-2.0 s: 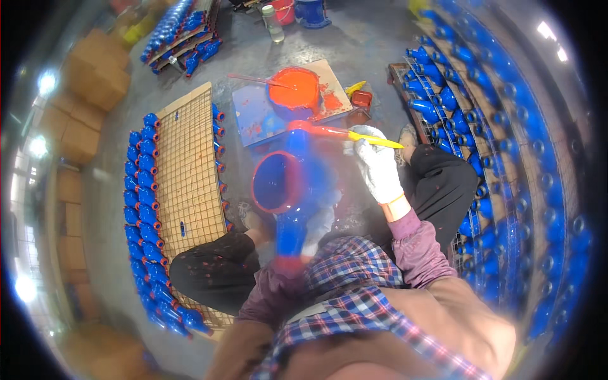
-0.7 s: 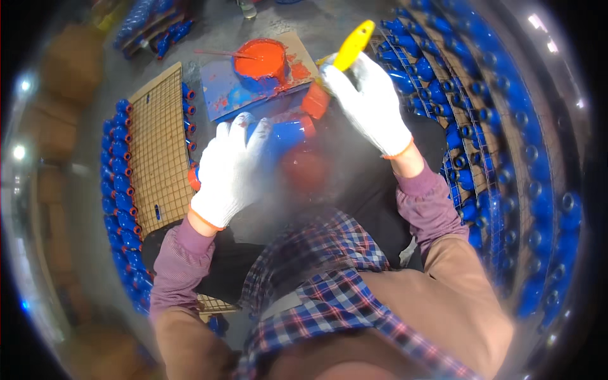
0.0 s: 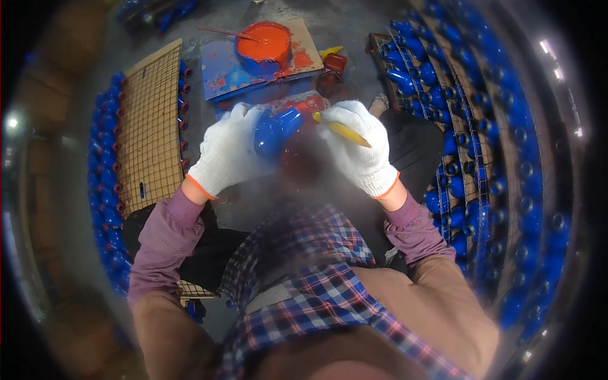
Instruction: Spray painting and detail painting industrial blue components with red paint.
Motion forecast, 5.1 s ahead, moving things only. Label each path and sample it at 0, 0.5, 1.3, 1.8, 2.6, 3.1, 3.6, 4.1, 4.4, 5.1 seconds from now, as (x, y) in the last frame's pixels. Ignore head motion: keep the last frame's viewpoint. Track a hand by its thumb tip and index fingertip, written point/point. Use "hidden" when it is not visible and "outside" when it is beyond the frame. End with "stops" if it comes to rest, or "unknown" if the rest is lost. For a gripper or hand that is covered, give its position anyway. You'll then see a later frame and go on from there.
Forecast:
blue valve housing: (270, 136) (268, 158) (255, 143) (156, 133) (155, 263) (149, 263) (146, 267) (143, 272) stops
yellow-handled paintbrush: (328, 123) (325, 102) (326, 103) (346, 62) (327, 13) (322, 18) (314, 44) (372, 59) (370, 57) (388, 42)
left hand: (269, 156)/(264, 113) (233, 133)/(263, 128) (226, 127)/(265, 122) (132, 132)/(173, 99) (157, 254)/(147, 262) (155, 260)/(142, 264) (85, 267)/(65, 262) (168, 217)/(167, 198) (171, 184)/(171, 161) (283, 50)/(290, 32)
right hand: (319, 132)/(322, 115) (329, 111)/(328, 98) (327, 114)/(326, 93) (351, 71)/(353, 53) (324, 24)/(323, 12) (314, 28)/(312, 18) (316, 49)/(314, 35) (374, 66)/(376, 51) (370, 67)/(375, 54) (387, 54)/(392, 38)

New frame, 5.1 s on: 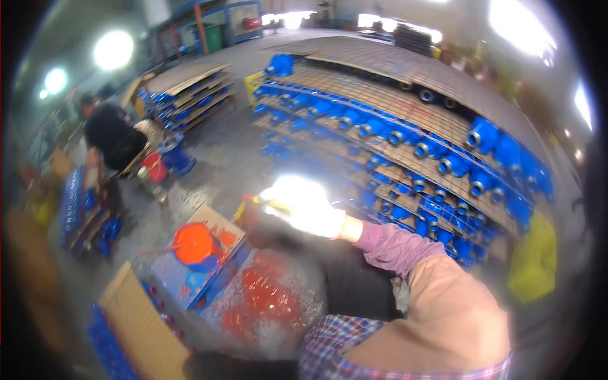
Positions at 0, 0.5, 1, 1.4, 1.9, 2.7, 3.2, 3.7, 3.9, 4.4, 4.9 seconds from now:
blue valve housing: (483, 135) (483, 135) (483, 135) (486, 134) (484, 131) (393, 125) (231, 327) (212, 346) (210, 350) (217, 349) (216, 350)
yellow-handled paintbrush: (261, 203) (406, 132) (485, 136) (483, 132) (463, 122) (448, 103) (177, 245) (216, 259) (227, 258) hidden hidden
left hand: (211, 263)/(207, 248) (297, 196)/(295, 184) (341, 173)/(339, 166) (336, 177)/(334, 172) (332, 169)/(329, 166) (203, 255)/(202, 239) (184, 330)/(222, 287) (199, 352)/(222, 322) (196, 356)/(214, 327) (202, 356)/(214, 335) (199, 358)/(205, 338)
right hand: (267, 211)/(261, 199) (397, 157)/(389, 144) (481, 161)/(477, 145) (478, 151)/(474, 138) (460, 140)/(456, 131) (409, 145)/(425, 129) (197, 283)/(191, 253) (226, 254)/(222, 256) (231, 250)/(230, 256) (238, 283)/(226, 272) (265, 329)/(241, 320)

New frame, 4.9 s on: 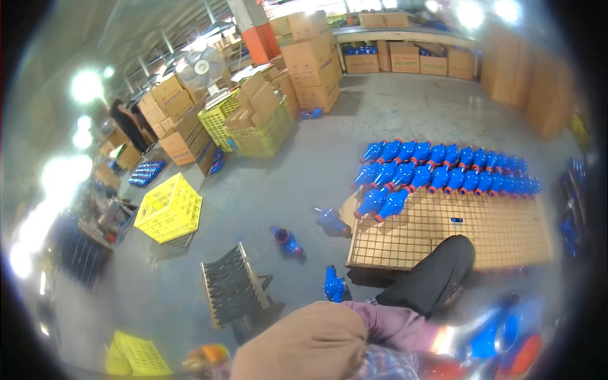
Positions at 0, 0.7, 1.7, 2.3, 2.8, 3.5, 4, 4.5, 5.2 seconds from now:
blue valve housing: (494, 334) (486, 347) (495, 341) (493, 348) (485, 336) (484, 334) (488, 338) (488, 338) (482, 323)
left hand: (499, 308)/(502, 331) (492, 339)/(496, 344) (490, 340)/(491, 349) (503, 324)/(497, 354) (489, 312)/(491, 335) (491, 313)/(493, 329) (495, 312)/(495, 332) (495, 311)/(494, 335) (481, 315)/(484, 325)
right hand: (462, 379)/(480, 366) outside outside unknown

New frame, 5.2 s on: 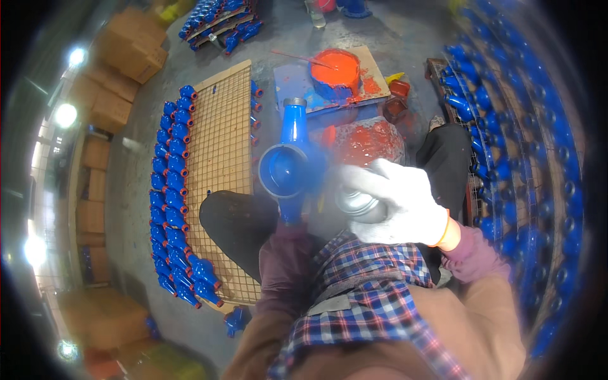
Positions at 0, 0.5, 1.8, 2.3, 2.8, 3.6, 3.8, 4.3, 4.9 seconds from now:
blue valve housing: (290, 166) (298, 165) (305, 157) (312, 157) (288, 123) (293, 134) (291, 131) (344, 160) (351, 169)
yellow-handled paintbrush: (327, 157) (327, 157) (327, 157) (343, 177) (386, 93) (362, 62) (367, 67) (389, 95) (391, 92)
left hand: (284, 167)/(298, 154) (280, 166)/(294, 152) (271, 158)/(310, 137) (283, 156)/(324, 136) (246, 111)/(284, 104) (256, 129)/(282, 120) (269, 129)/(286, 120) (343, 176)/(352, 156) (347, 191)/(366, 183)
right hand: (356, 220)/(342, 170) (352, 205)/(334, 159) (467, 218)/(483, 210) (348, 183)/(344, 168) (397, 98)/(396, 92) (352, 73)/(363, 72) (366, 71)/(374, 75) (398, 92)/(391, 98) (388, 109)/(385, 102)

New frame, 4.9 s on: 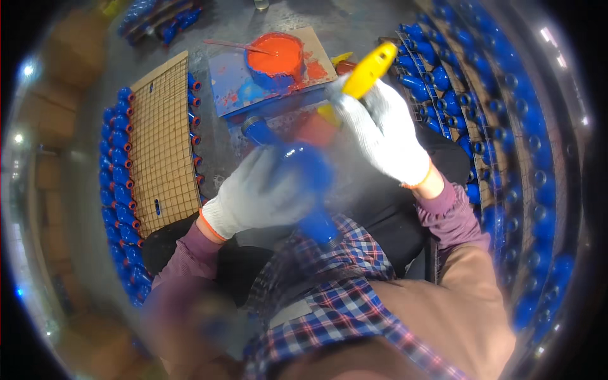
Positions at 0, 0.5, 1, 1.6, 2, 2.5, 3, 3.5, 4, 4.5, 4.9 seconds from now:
blue valve housing: (296, 176) (275, 164) (274, 153) (292, 160) (286, 166) (289, 179) (278, 148) (301, 158) (306, 170) (291, 178) (285, 179)
yellow-handled paintbrush: (342, 98) (351, 167) (372, 145) (306, 71) (334, 104) (342, 114) (371, 100) (379, 72) (320, 92) (346, 121) (355, 123)
left hand: (295, 199)/(314, 192) (270, 166)/(267, 148) (238, 141)/(266, 129) (285, 184)/(273, 140) (296, 182)/(276, 151) (254, 167)/(288, 155) (237, 156)/(262, 134) (285, 141)/(302, 132) (306, 194)/(300, 147) (304, 177)/(297, 154) (264, 163)/(298, 154)
right hand: (337, 108)/(333, 98) (346, 182)/(339, 164) (367, 155)/(363, 139) (298, 77)/(311, 75) (333, 114)/(329, 101) (347, 119)/(344, 104) (377, 107)/(375, 92) (385, 65)/(382, 57) (315, 95)/(325, 94) (344, 129)/(346, 119) (358, 130)/(355, 114)

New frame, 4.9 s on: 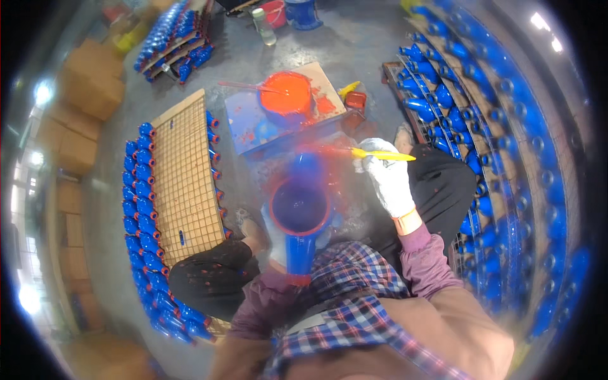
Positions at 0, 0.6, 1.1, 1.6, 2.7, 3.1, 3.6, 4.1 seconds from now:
blue valve housing: (301, 211) (298, 191) (305, 189) (299, 193) (301, 205) (260, 160) (248, 142) (250, 144)
yellow-handled paintbrush: (364, 154) (384, 151) (401, 158) (408, 151) (382, 149) (403, 136) (351, 181) (336, 197)
left hand: (281, 198)/(312, 187) (309, 227)/(290, 160) (314, 216)/(293, 165) (304, 219)/(289, 171) (300, 228)/(299, 181) (222, 146)/(254, 134) (213, 138)/(241, 122) (213, 142)/(241, 127)
right hand: (365, 162)/(361, 146) (389, 159)/(387, 144) (399, 170)/(406, 150) (401, 162)/(406, 142) (375, 163)/(381, 142) (403, 142)/(408, 123) (354, 190)/(351, 181) (339, 207)/(328, 192)

